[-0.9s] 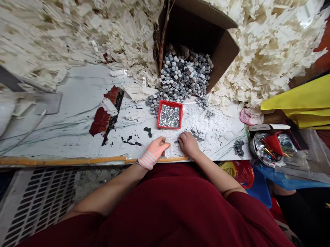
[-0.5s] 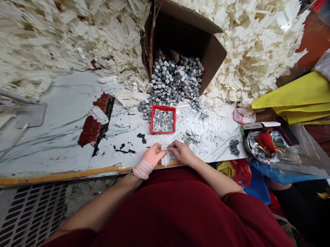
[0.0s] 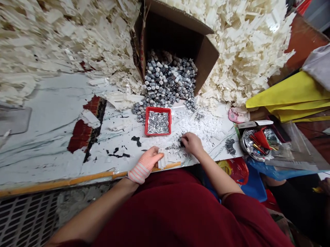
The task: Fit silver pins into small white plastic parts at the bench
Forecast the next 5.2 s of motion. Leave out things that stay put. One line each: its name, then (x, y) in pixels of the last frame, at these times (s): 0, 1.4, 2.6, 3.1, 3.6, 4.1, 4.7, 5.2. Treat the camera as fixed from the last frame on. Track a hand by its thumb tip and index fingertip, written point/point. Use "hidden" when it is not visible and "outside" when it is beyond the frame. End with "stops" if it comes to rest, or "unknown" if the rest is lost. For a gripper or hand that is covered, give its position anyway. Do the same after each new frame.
white plastic housing part: (161, 161) (166, 155) (163, 153) (164, 151) (166, 152) (164, 157) (164, 144) (165, 147)
small grey roller: hidden hidden (190, 111) (165, 142) hidden hidden hidden hidden
small grey roller: hidden hidden hidden hidden hidden (193, 111) (165, 138) hidden
left hand: (164, 154)/(162, 154) (169, 150)/(165, 149) (168, 147)/(164, 147) (168, 145)/(165, 145) (168, 148)/(168, 145) (166, 151)/(164, 148) (166, 139)/(162, 136) (169, 143)/(166, 139)
right hand: (180, 141)/(180, 141) (171, 143)/(172, 145) (189, 110)/(189, 112) (166, 142)/(168, 144) (165, 143)/(165, 139) (194, 111)/(194, 109) (165, 141)/(165, 138) (210, 113)/(212, 110)

